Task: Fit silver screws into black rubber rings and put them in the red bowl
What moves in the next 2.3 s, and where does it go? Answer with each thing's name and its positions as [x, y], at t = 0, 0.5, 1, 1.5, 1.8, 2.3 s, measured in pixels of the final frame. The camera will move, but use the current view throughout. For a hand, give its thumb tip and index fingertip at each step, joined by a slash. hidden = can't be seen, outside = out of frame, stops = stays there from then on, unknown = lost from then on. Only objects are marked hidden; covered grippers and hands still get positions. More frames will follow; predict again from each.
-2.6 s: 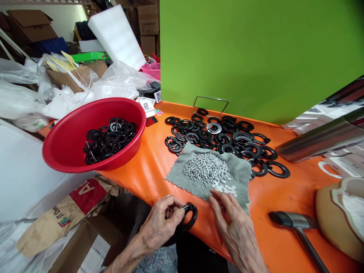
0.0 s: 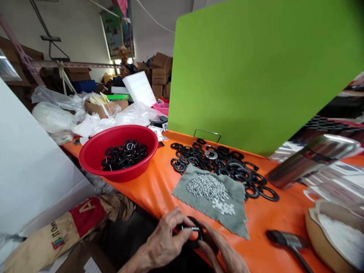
black rubber ring: [192, 232] [194, 237] [192, 225] [190, 222] [192, 228] [191, 233]
small silver screw: hidden hidden hidden hidden [206, 229] [197, 233]
left hand: [191, 232]/[195, 234] [194, 234]/[199, 239] [192, 221]/[196, 225] [189, 218]/[193, 220] [191, 218]/[192, 226] [189, 225]/[192, 230]
right hand: [205, 247]/[197, 226] [205, 247]/[198, 228] [200, 232]/[195, 216] [198, 224]/[198, 229] [207, 232]/[209, 240] [199, 231]/[202, 245]

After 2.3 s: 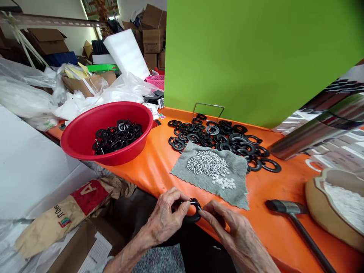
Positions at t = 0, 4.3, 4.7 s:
black rubber ring: [192, 210] [195, 200] [201, 197]
left hand: [189, 202]/[193, 206] [198, 202]/[198, 201] [198, 197]/[201, 193]

